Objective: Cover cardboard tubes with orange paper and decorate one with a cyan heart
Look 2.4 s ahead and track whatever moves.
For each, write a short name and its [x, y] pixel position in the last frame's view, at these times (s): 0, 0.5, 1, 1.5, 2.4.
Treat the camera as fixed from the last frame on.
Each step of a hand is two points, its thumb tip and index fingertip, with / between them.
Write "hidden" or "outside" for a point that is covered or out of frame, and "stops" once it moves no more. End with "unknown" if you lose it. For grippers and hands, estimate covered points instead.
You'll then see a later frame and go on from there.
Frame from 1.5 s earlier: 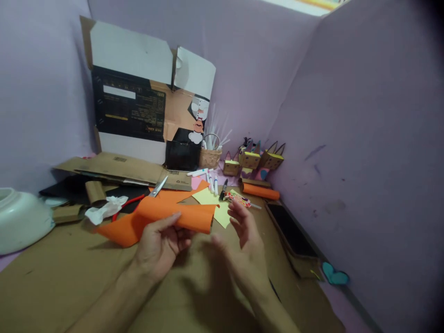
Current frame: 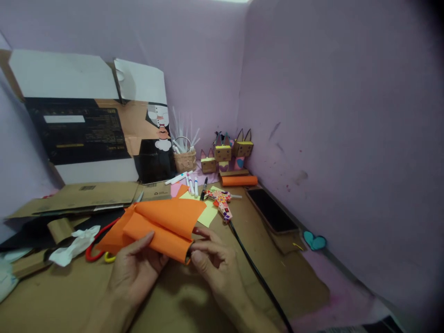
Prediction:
orange paper sheet: [160, 223] [172, 217] [175, 220] [167, 219] [187, 226]
cardboard tube with orange covering: [163, 240] [177, 246] [180, 248] [173, 247] [182, 259]
left hand: [155, 233]/[155, 217] [171, 239]/[169, 225] [171, 238]/[167, 242] [161, 236]/[158, 241] [176, 246]/[175, 246]
right hand: [191, 256]/[184, 251] [184, 247]/[175, 246] [188, 245]/[181, 248] [188, 250]/[198, 236] [181, 255]/[186, 235]

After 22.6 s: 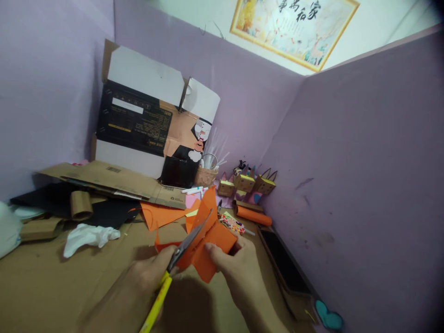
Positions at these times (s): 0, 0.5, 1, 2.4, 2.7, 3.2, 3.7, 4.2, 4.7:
orange paper sheet: [200, 227] [188, 230] [196, 226] stops
cardboard tube with orange covering: [216, 250] [216, 255] [206, 256] [192, 276] [190, 273] [191, 277] [186, 272] [184, 281] [179, 272]
red and yellow scissors: hidden [105, 226] [115, 234] [103, 243] stops
right hand: [207, 245]/[207, 241] [217, 252]/[217, 235] [206, 262]/[214, 249] [227, 233]/[227, 261] [203, 257]/[205, 238] [192, 288]/[187, 257] [182, 285]/[175, 269] [177, 290]/[172, 284] [190, 309]/[181, 255]

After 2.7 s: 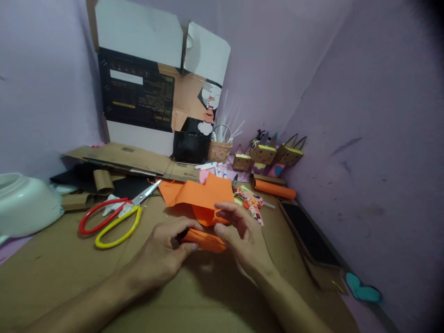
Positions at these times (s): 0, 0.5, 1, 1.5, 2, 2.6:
cardboard tube with orange covering: [203, 240] [202, 243] [198, 238] [196, 246] [191, 238] [190, 234]
left hand: [196, 241]/[203, 235] [189, 242]/[208, 240] [188, 251]/[196, 242] [190, 233]/[194, 247] [188, 220]/[186, 235] [179, 219]/[182, 231]
right hand: [214, 226]/[217, 208] [204, 253]/[198, 226] [194, 250]/[187, 236] [190, 254]/[185, 248] [202, 271]/[192, 223] [191, 256]/[195, 255]

